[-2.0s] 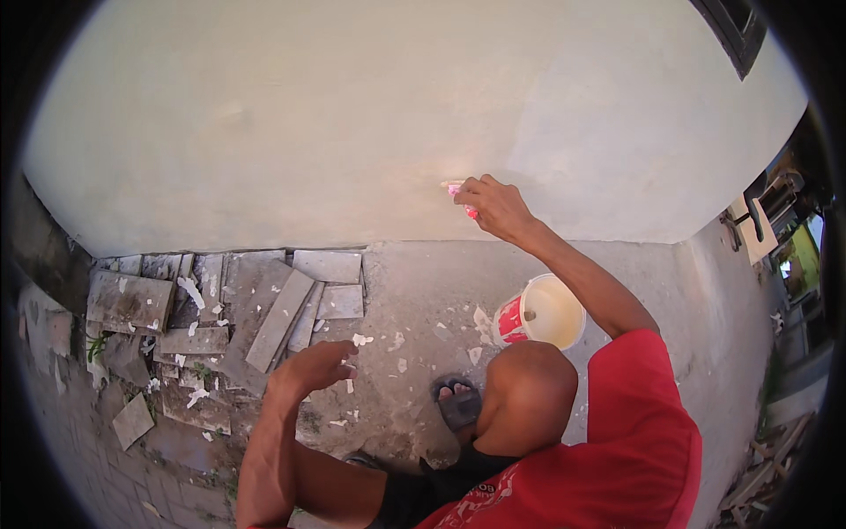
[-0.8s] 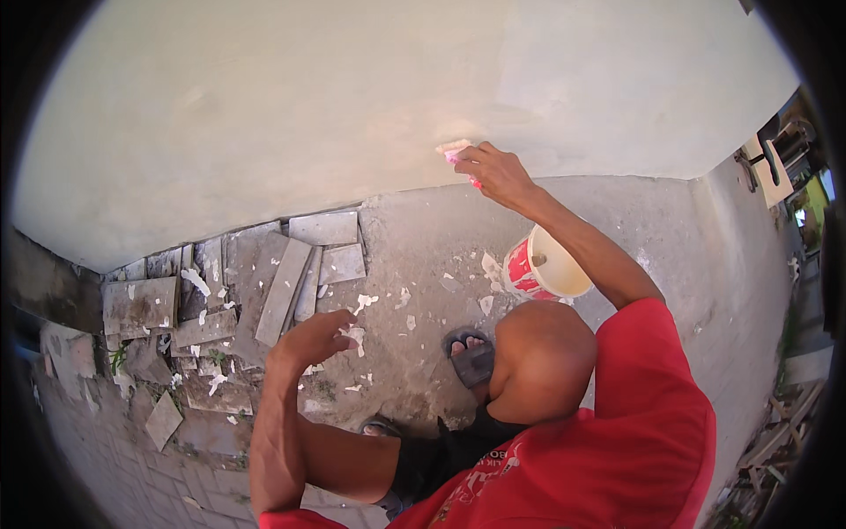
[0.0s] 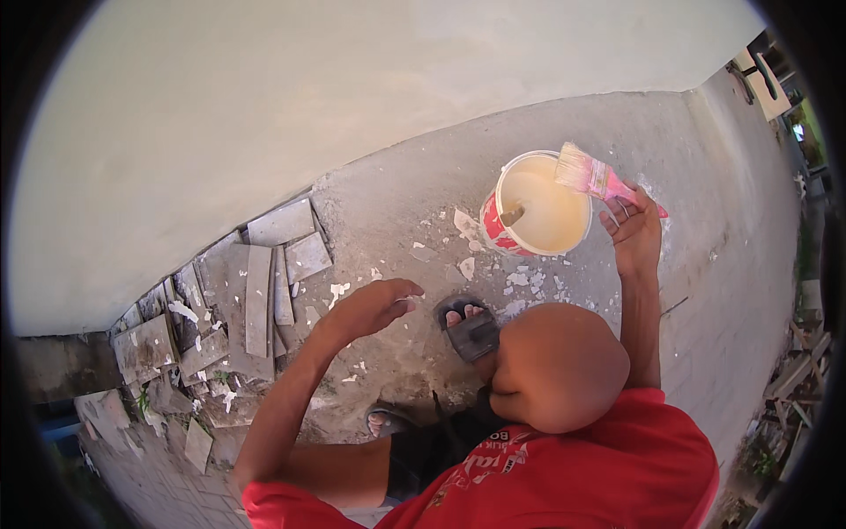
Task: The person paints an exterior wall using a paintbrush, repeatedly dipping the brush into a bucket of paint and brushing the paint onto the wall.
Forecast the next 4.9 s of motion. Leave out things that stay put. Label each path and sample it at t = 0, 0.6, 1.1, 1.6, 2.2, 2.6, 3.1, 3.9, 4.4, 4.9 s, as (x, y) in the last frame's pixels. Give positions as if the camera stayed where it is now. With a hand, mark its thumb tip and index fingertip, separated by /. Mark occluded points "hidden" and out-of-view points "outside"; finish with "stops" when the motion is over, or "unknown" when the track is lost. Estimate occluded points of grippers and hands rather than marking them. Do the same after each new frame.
pink paintbrush: (601, 180) (602, 172) (604, 171) (605, 172) (613, 163) (662, 146) (680, 150) (622, 169) (655, 157) (647, 200)
red and white paint bucket: (537, 205) (538, 214) (544, 209) (545, 210) (550, 201) (593, 176) (605, 171) stops
left hand: (414, 306)/(420, 293) (520, 269)/(489, 205) (527, 260)/(497, 193) (528, 260)/(499, 192) (536, 250)/(531, 191) (589, 220)/(560, 153) (543, 231)/(548, 199) (356, 265)/(369, 244) (324, 320)/(332, 299) (328, 306)/(332, 289)
right hand: (643, 193)/(625, 183) (619, 191)/(606, 170) (621, 188)/(601, 165) (620, 188)/(598, 167) (628, 181)/(606, 158) (665, 164)/(658, 151) (691, 171)/(687, 161) (632, 155)/(634, 165) (669, 150)/(665, 155) (667, 208)/(661, 205)

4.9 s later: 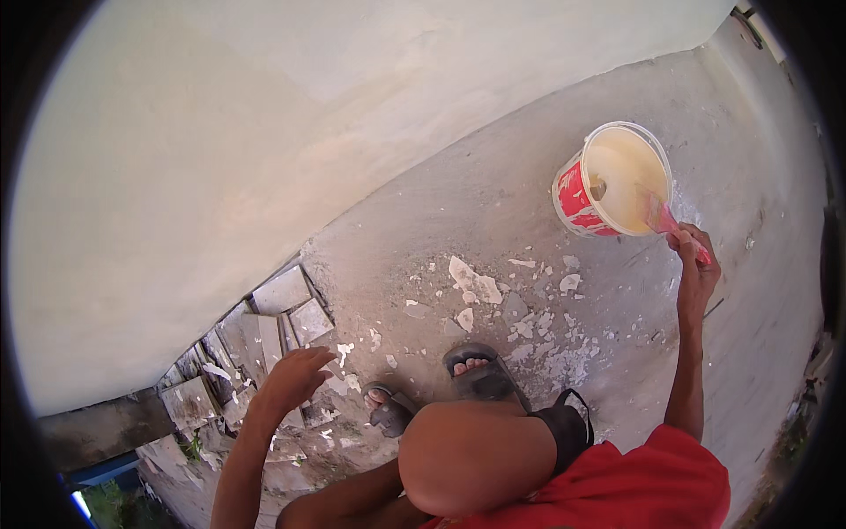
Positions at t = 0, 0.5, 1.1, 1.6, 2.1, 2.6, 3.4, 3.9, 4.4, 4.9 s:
pink paintbrush: (669, 224) (655, 233) (647, 218) (639, 218) (654, 220) (641, 225) (397, 172) (511, 121) (501, 133) (375, 180)
left hand: (330, 379)/(333, 361) (378, 443)/(380, 445) (356, 454)/(359, 456) (376, 435)/(377, 438) (398, 424)/(394, 425) (425, 415)/(418, 412) (429, 404)/(421, 402) stops
right hand: (693, 235)/(685, 227) (663, 271)/(666, 258) (650, 260)/(657, 247) (647, 261)/(654, 247) (654, 261)/(651, 249) (637, 266)/(636, 248) (423, 203)/(424, 176) (518, 153)/(524, 131) (493, 170)/(500, 146) (411, 206)/(399, 178)

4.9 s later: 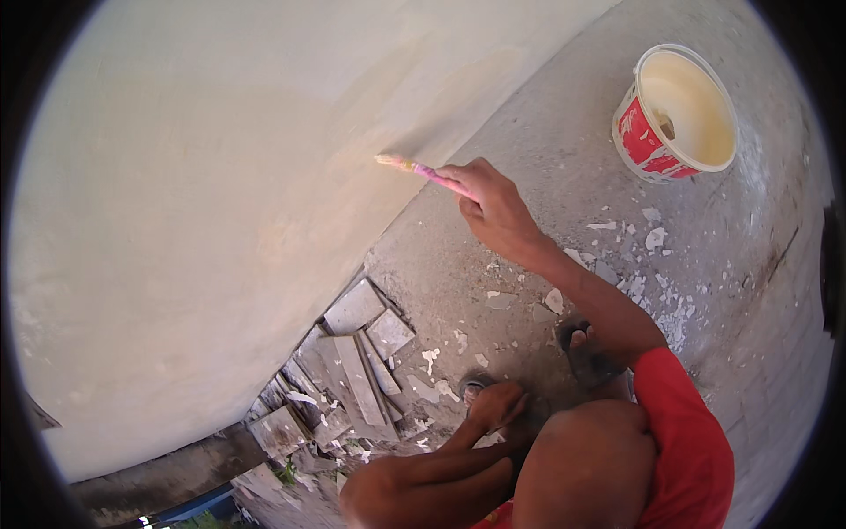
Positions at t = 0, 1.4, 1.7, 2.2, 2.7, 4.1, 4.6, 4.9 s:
pink paintbrush: (423, 171) (464, 148) (509, 126) (532, 105) (518, 110) (443, 124) (507, 61) (355, 194)
right hand: (471, 189)/(449, 161) (503, 172)/(484, 147) (521, 165)/(513, 136) (558, 134)/(547, 111) (531, 139)/(525, 111) (464, 170)/(456, 124) (521, 103)/(512, 65) (402, 223)/(378, 176)

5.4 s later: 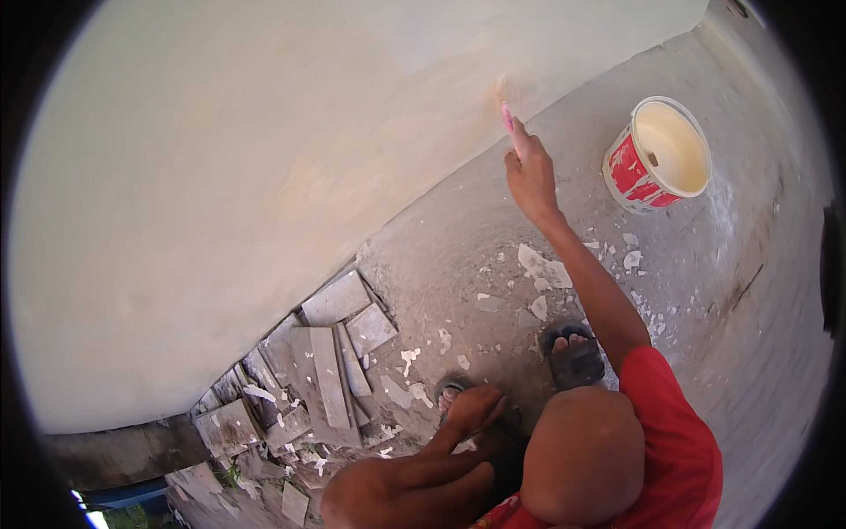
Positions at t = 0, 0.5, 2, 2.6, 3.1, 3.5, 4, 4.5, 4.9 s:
pink paintbrush: (508, 119) (550, 106) (681, 142) (683, 154) (720, 145) (709, 184) (699, 183) (690, 172) (573, 127)
right hand: (509, 156)/(509, 121) (560, 133)/(556, 110) (725, 172)/(714, 157) (690, 134)/(698, 147) (737, 130)/(735, 143) (732, 199)/(723, 198) (715, 220)/(707, 210) (688, 215)/(675, 205) (576, 160)/(573, 150)

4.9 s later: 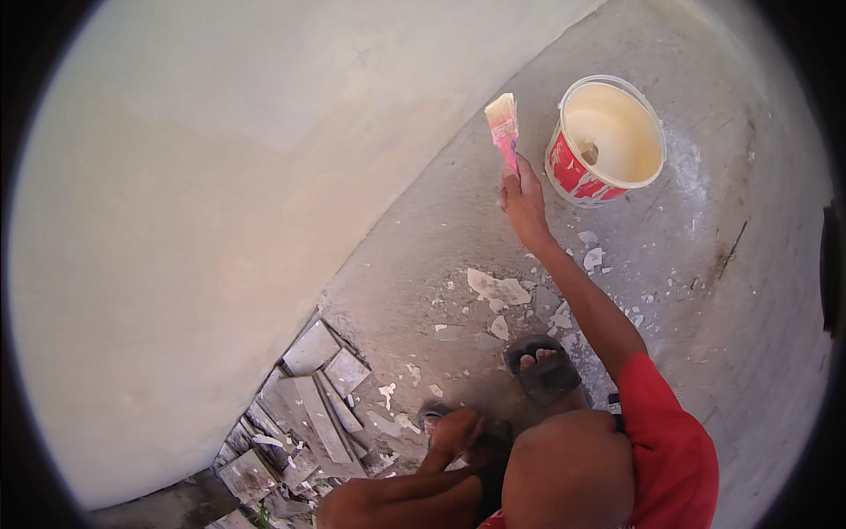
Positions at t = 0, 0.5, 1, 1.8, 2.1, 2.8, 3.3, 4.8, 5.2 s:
pink paintbrush: (505, 132) (462, 146) (474, 135) (468, 143) (519, 111) (479, 115) (490, 109) (469, 122) (474, 211)
left hand: (485, 421)/(475, 422) (482, 423)/(472, 425) (484, 423)/(473, 425) (484, 424)/(474, 426) (487, 423)/(476, 425) (487, 424)/(477, 424) (487, 422)/(477, 422) (484, 422)/(476, 420) (386, 286)/(376, 271)
right hand: (514, 169)/(511, 156) (479, 172)/(481, 151) (491, 159)/(491, 140) (477, 171)/(476, 155) (510, 142)/(510, 129) (476, 152)/(478, 122) (485, 143)/(488, 116) (498, 160)/(487, 123) (523, 257)/(491, 221)

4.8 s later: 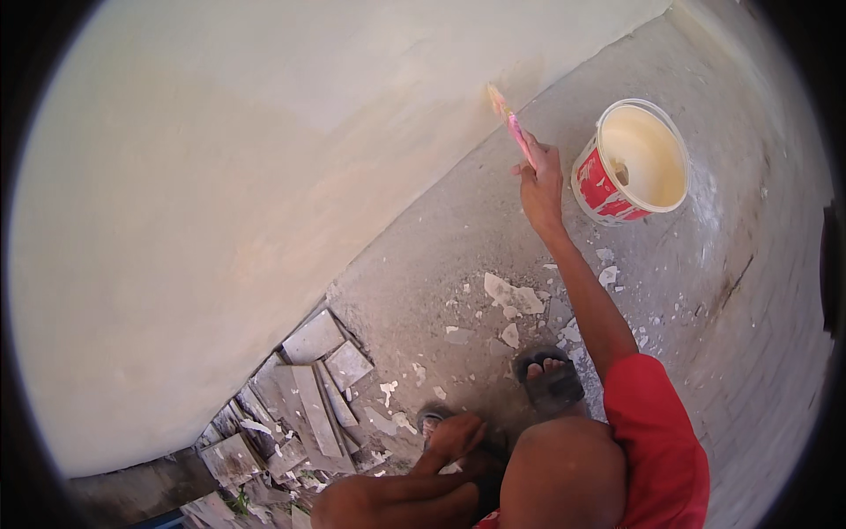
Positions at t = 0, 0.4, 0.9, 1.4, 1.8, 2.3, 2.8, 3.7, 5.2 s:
pink paintbrush: (513, 124) (516, 214) (479, 260) (481, 266) (509, 199) (555, 118) (419, 176) (439, 148) (543, 95)
left hand: (487, 427)/(479, 424) (418, 279)/(411, 262) (416, 275)/(399, 254) (340, 273)/(329, 275) (450, 355)/(438, 358) (493, 418)/(481, 412) (491, 416)/(482, 409) (502, 457)/(502, 453) (451, 398)/(438, 396)
right hand: (537, 166)/(531, 128) (557, 266)/(534, 226) (541, 301)/(509, 279) (539, 309)/(507, 282) (542, 245)/(533, 212) (555, 136)/(556, 117) (448, 203)/(432, 173) (471, 180)/(457, 147) (540, 134)/(532, 118)

